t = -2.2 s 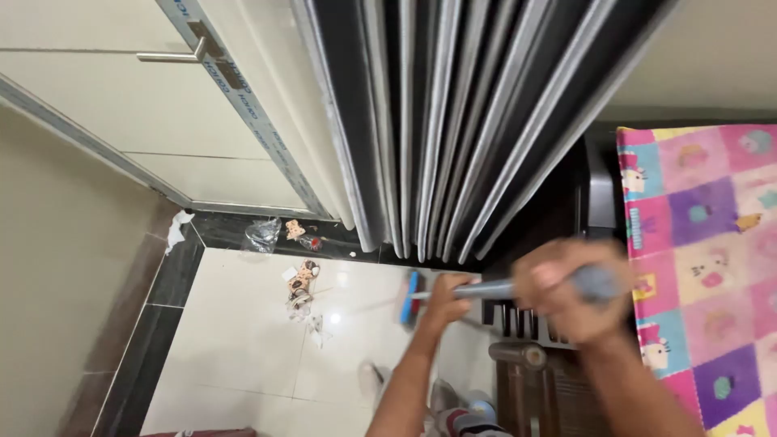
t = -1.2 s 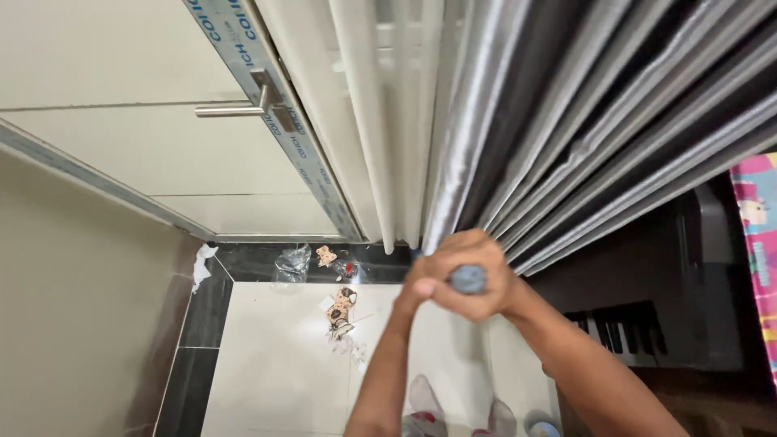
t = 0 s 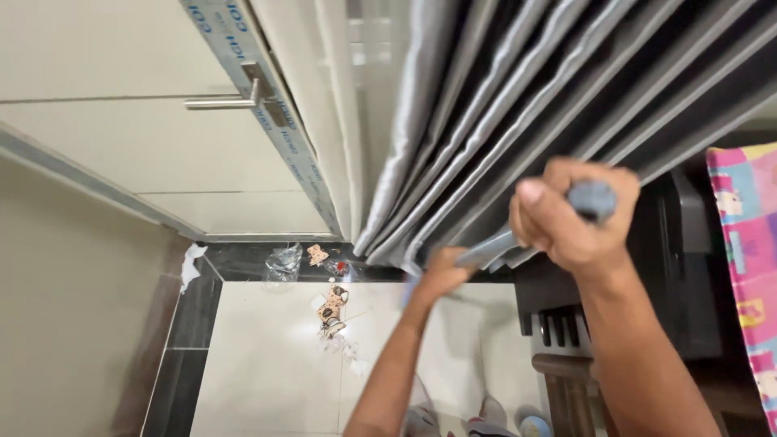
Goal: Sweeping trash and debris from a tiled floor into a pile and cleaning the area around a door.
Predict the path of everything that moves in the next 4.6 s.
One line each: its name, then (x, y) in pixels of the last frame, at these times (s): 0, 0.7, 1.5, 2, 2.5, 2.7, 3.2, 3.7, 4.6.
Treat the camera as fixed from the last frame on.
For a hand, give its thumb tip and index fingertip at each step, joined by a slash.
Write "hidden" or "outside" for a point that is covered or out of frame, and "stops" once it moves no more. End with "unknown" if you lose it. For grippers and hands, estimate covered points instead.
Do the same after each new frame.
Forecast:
broom with grey handle and blue head: (481, 254) (467, 280) (393, 368) outside outside outside outside outside outside
left hand: (476, 264)/(472, 267) (477, 304)/(472, 301) (398, 417)/(400, 416) outside outside outside outside outside outside
right hand: (534, 183)/(556, 229) (632, 305)/(639, 323) outside outside outside outside outside unknown

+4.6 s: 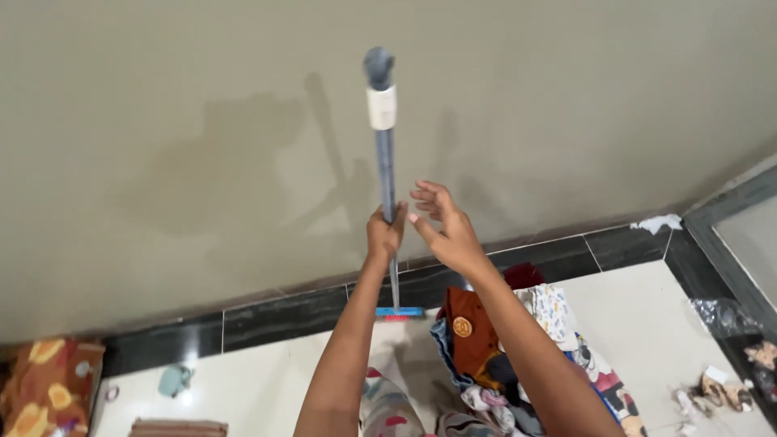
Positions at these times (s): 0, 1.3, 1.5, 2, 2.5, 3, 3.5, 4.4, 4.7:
broom with grey handle and blue head: (387, 200) (393, 279) stops
red laundry basket full of clothes: (528, 358) (528, 358) (528, 358) (502, 372) (520, 379) (512, 372) outside outside outside
left hand: (405, 209)/(403, 204) (516, 351)/(524, 320) (549, 399)/(559, 362) (547, 417)/(556, 379) (551, 430)/(563, 391) (549, 421)/(562, 385) outside outside outside
right hand: (413, 217)/(418, 183) outside outside outside outside outside outside outside outside

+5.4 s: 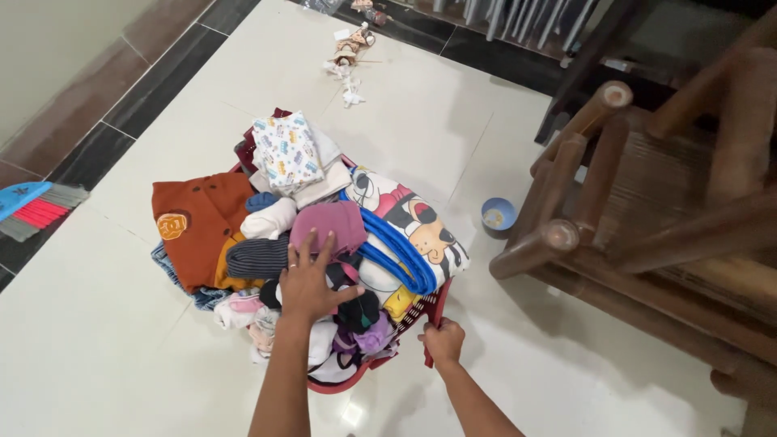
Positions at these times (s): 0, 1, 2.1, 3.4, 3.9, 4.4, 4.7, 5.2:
broom with grey handle and blue head: (24, 204) (24, 204) (24, 204) (24, 204) (24, 204) (24, 204) outside outside
left hand: (362, 296)/(332, 234) (325, 234)/(306, 207) (196, 153)/(209, 135) outside outside outside outside outside
right hand: (429, 325)/(426, 327) (431, 330)/(432, 327) (398, 324)/(418, 344) outside outside outside outside outside

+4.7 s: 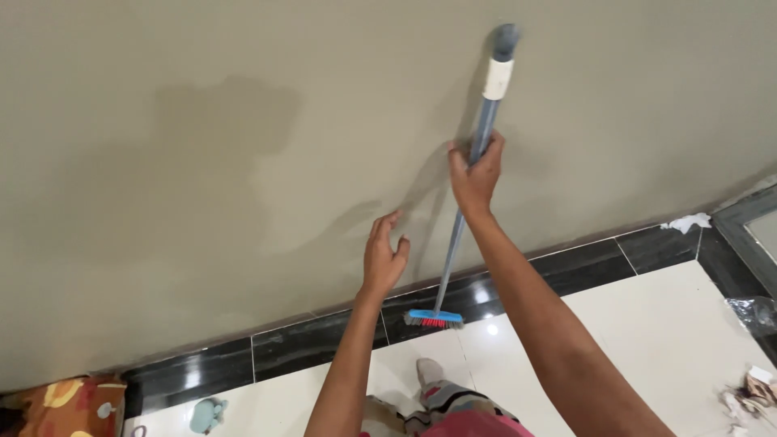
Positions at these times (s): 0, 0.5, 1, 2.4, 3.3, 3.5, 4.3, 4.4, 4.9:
broom with grey handle and blue head: (463, 216) (403, 257) (244, 357) (526, 361) (563, 403) (487, 364) (600, 340) (642, 343) (710, 341)
left hand: (403, 238)/(397, 211) (361, 271)/(362, 274) (203, 359)/(206, 343) (507, 361)/(488, 365) (576, 401)/(554, 388) (497, 357)/(496, 359) (630, 321)/(638, 316) (682, 317)/(690, 316) (770, 317)/outside
right hand: (453, 144)/(486, 123) (324, 199)/(332, 217) (179, 331)/(185, 356) (703, 420)/(663, 416) outside (710, 340)/(686, 355) outside outside outside

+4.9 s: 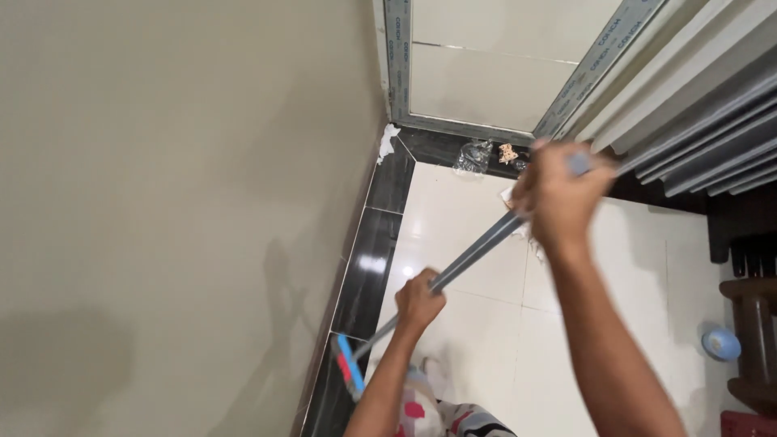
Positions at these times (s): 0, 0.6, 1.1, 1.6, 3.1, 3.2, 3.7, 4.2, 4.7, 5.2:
broom with grey handle and blue head: (452, 271) (481, 94) (489, 24) outside outside outside outside outside (376, 75) (376, 75)
left hand: (436, 290)/(440, 277) (461, 134)/(465, 118) (471, 71)/(476, 66) (488, 29)/(493, 23) (520, 21)/(523, 17) (523, 19)/(527, 16) outside outside (395, 75)/(373, 73) (416, 147)/(414, 137)
right hand: (542, 137)/(537, 176) outside outside outside outside outside outside (467, 97)/(468, 94) (436, 160)/(436, 156) (426, 162)/(426, 162)

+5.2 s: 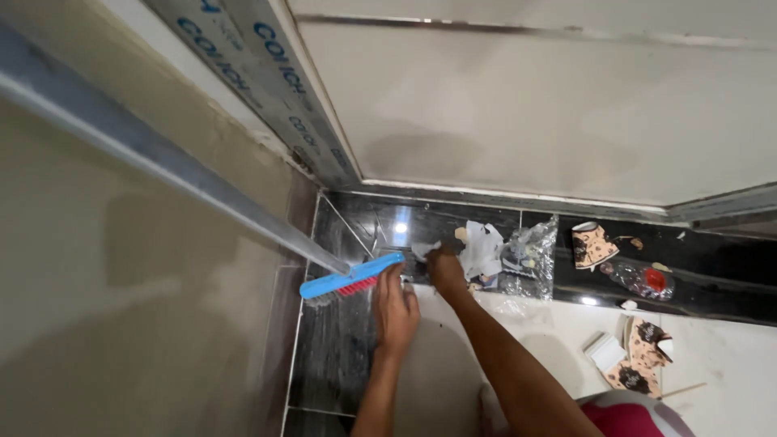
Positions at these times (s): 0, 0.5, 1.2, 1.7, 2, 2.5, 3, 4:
small flat black square piece: hidden hidden hidden (428, 262) (478, 299) (586, 415) hidden hidden
left hand: (405, 289)/(398, 262) (397, 288)/(392, 263) (397, 288)/(392, 264) (422, 281)/(410, 258) (455, 298)/(469, 274) outside/(591, 431) unknown
right hand: (428, 259)/(427, 256) (435, 254)/(438, 241) (434, 256)/(426, 247) (436, 262)/(434, 256) (501, 318)/(498, 301) (744, 428)/(705, 385) unknown

